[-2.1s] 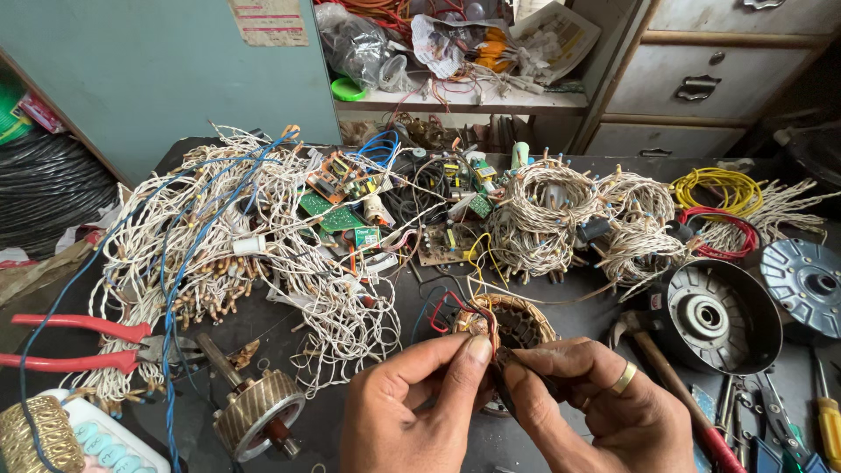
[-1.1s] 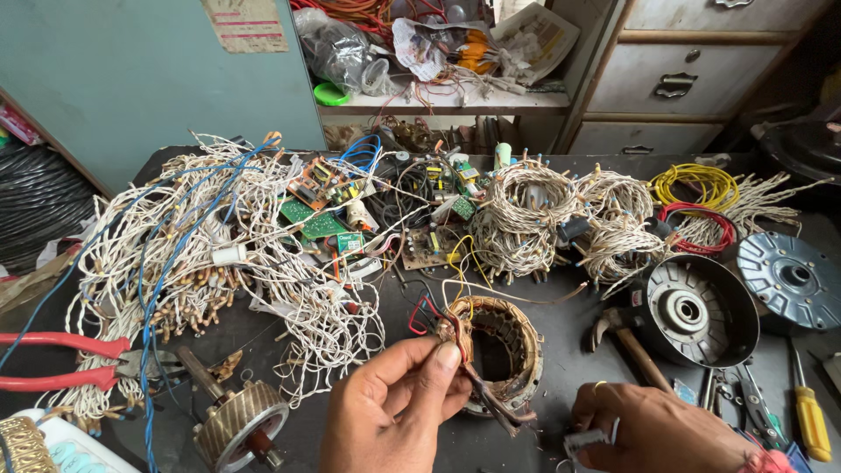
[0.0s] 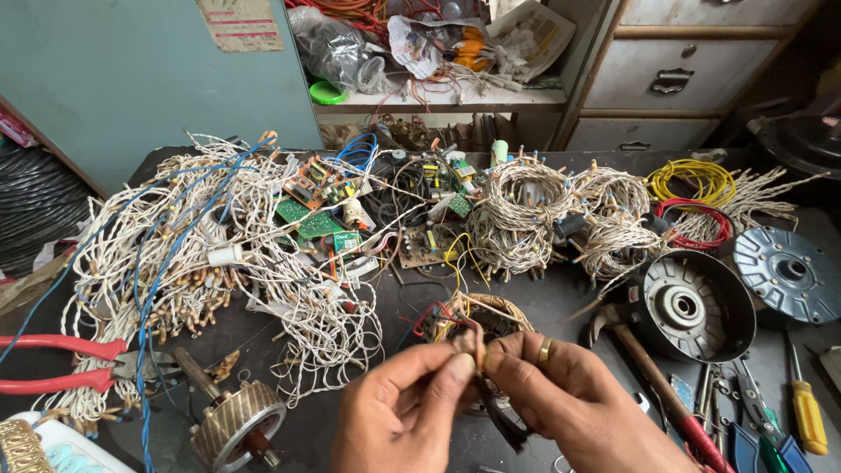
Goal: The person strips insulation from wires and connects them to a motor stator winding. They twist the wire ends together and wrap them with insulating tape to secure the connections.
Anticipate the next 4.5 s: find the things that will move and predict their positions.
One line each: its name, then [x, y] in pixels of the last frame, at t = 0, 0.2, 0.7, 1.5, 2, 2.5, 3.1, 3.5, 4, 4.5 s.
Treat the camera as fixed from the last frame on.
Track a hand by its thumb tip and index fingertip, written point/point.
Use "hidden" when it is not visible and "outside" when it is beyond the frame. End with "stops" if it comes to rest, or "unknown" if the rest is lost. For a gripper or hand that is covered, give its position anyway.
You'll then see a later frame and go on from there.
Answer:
bundle of colored stator lead wires with black sleeve: [473, 344] [465, 341] [463, 339] [467, 343] [454, 340] [449, 342] [439, 337] [446, 336] [458, 336] [459, 339]
double-edged razor blade: hidden hidden hidden hidden [586, 452] [585, 461] [572, 361] [477, 366] stops
left hand: [463, 365]/[472, 338] [460, 361]/[464, 338] [458, 358]/[466, 341] [464, 354]/[473, 338] [462, 344]/[461, 349] [453, 341]/[448, 359] [444, 337]/[438, 356] [447, 333]/[451, 356] [453, 337]/[457, 353] [460, 344]/[457, 357]
right hand: [504, 363]/[485, 377] [495, 368]/[490, 352] [489, 385]/[484, 364] [499, 385]/[485, 366] [566, 356]/[567, 340] outside/[611, 449] [586, 387]/[579, 363] [494, 396]/[491, 364] [500, 388]/[495, 362] [499, 390]/[503, 367]

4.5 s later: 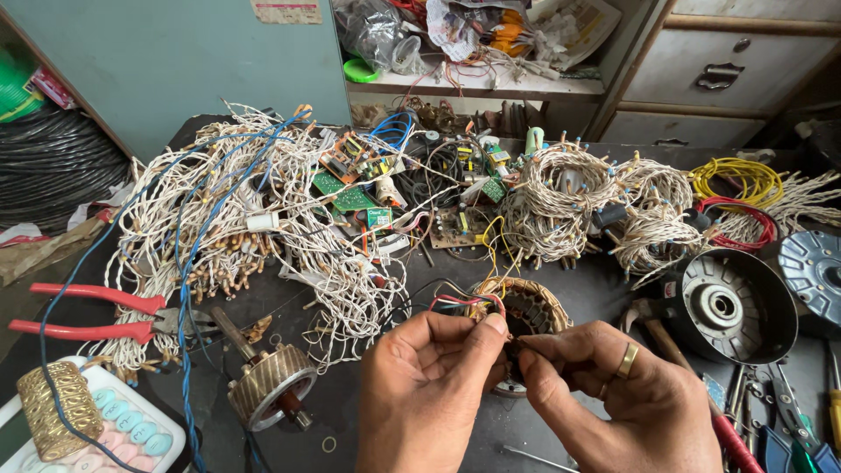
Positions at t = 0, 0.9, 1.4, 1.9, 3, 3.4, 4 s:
double-edged razor blade: [519, 344] [517, 338] [519, 338] [523, 340] [521, 339] [521, 348] [618, 412]
right hand: [531, 371]/[535, 349] [535, 368]/[533, 345] [537, 366]/[535, 344] [538, 368]/[541, 347] [544, 371]/[541, 349] [538, 378]/[541, 360] [621, 426]/[623, 404]

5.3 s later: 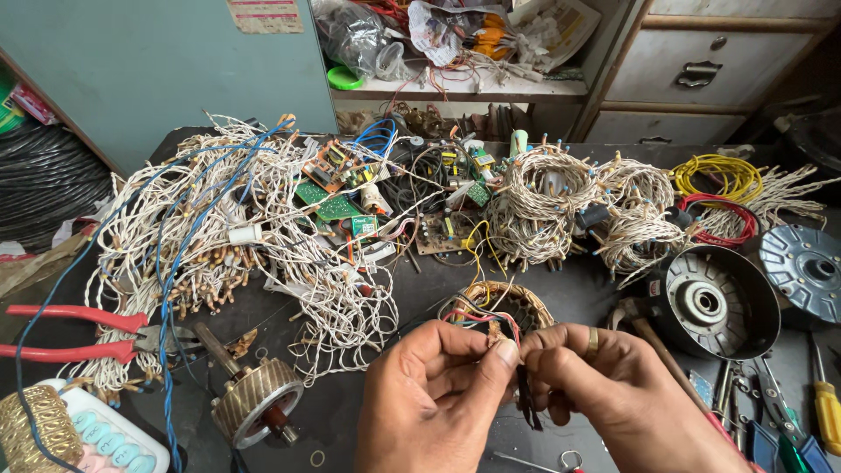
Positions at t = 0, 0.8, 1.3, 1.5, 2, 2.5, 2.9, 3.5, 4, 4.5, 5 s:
bundle of colored stator lead wires with black sleeve: [506, 344] [496, 330] [484, 344] [496, 349] [487, 332] [472, 317] [482, 313] [520, 333] [547, 320] [492, 317] [469, 304]
left hand: [509, 349]/[498, 353] [501, 347]/[493, 353] [496, 366]/[479, 371] [505, 357]/[498, 350] [496, 342]/[483, 346] [474, 330]/[467, 333] [486, 332]/[480, 318] [517, 362]/[507, 348] [527, 366]/[519, 348] [496, 335]/[489, 319] [473, 316]/[474, 318]
right hand: [542, 349]/[524, 366] [531, 360]/[529, 345] [511, 380]/[512, 357] [544, 348]/[541, 339] [566, 340]/[552, 324] [599, 326]/[586, 311] [573, 340]/[562, 320] [534, 372]/[537, 346] [576, 329]/[555, 339] [534, 360]/[518, 346] [634, 463]/[650, 433]

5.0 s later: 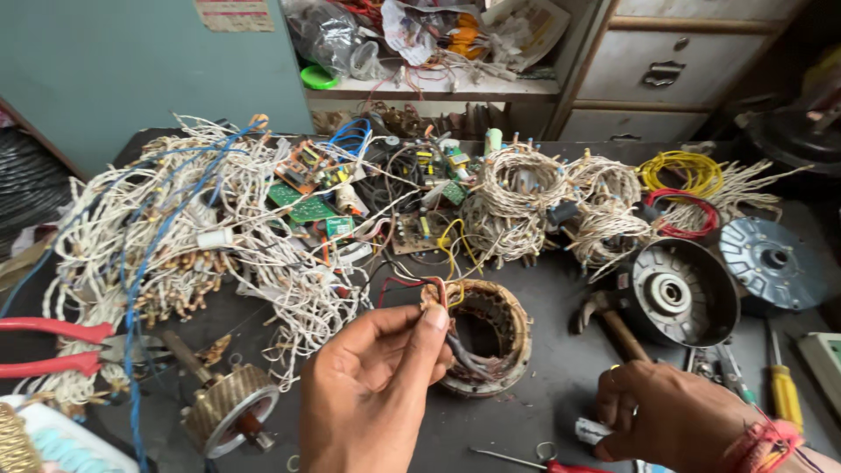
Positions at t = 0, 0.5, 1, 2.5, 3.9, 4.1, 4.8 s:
bundle of colored stator lead wires with black sleeve: [438, 304] [424, 302] [429, 299] [452, 313] [462, 317] stops
double-edged razor blade: [593, 431] [592, 427] [557, 294] [495, 328] [488, 333] stops
left hand: [441, 315]/[443, 317] [425, 310]/[425, 315] [431, 305]/[432, 313] [451, 314]/[455, 318] [454, 326]/[460, 320] stops
right hand: [601, 453]/[616, 424] [611, 442]/[624, 439] [582, 335]/[580, 309] [513, 354]/[515, 325] [507, 359]/[512, 340] stops

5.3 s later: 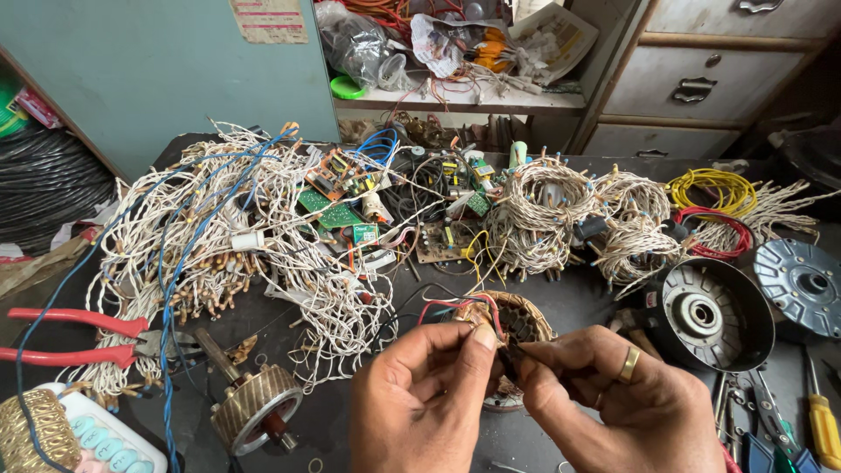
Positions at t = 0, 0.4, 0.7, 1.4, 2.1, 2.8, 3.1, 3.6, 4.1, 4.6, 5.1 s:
bundle of colored stator lead wires with black sleeve: [491, 328] [493, 327] [493, 327] [494, 327] [474, 324] [497, 333] [514, 340] [501, 335] [493, 338] [496, 337] [508, 347]
double-edged razor blade: [515, 349] [516, 348] [516, 344] [519, 347] [606, 464] hidden hidden hidden [609, 469] stops
left hand: [487, 336]/[487, 333] [487, 337]/[490, 334] [485, 336]/[488, 332] [487, 335]/[489, 335] [479, 329]/[473, 334] [499, 342]/[491, 342] [514, 358]/[514, 355] [508, 347]/[499, 350] [491, 350]/[496, 345] [502, 343]/[489, 351] [507, 365]/[503, 350]
right hand: [528, 378]/[534, 354] [529, 378]/[528, 356] [531, 375]/[530, 356] [536, 372]/[544, 357] [610, 472]/[620, 458] [526, 377]/[528, 353] [522, 378]/[530, 350] [528, 372]/[528, 364] [531, 364]/[511, 370] [526, 388]/[518, 367] [510, 382]/[516, 366]

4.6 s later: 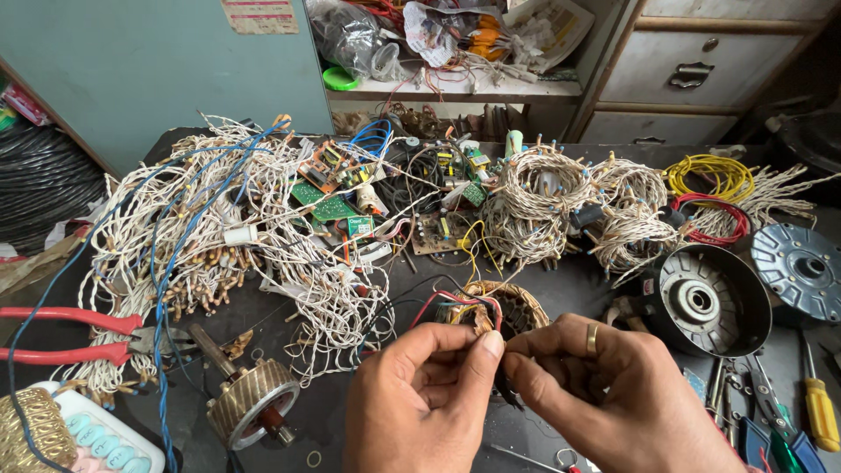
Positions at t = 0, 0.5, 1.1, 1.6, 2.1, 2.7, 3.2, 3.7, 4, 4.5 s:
bundle of colored stator lead wires with black sleeve: [490, 328] [502, 338] [488, 328] [507, 339] [510, 341] [476, 317] [469, 319] [465, 317] [468, 319] [473, 321]
double-edged razor blade: [604, 458] [604, 458] [604, 458] [604, 458] [604, 458] [604, 457] [575, 403] [541, 336] [504, 343] [500, 343]
left hand: [495, 334]/[483, 342] [501, 356]/[498, 342] [492, 339]/[493, 345] [507, 356]/[504, 354] [509, 353]/[513, 343] [476, 331]/[484, 334] [474, 327]/[480, 337] [471, 325]/[475, 336] [472, 327]/[474, 334] [477, 330]/[479, 341]
right hand: [520, 379]/[512, 358] [505, 373]/[511, 357] [537, 362]/[524, 354] [517, 383]/[529, 362] [531, 357]/[530, 369] [613, 462]/[605, 430] outside/[632, 461] [562, 359]/[553, 329] [529, 373]/[528, 343] [518, 369]/[519, 341]

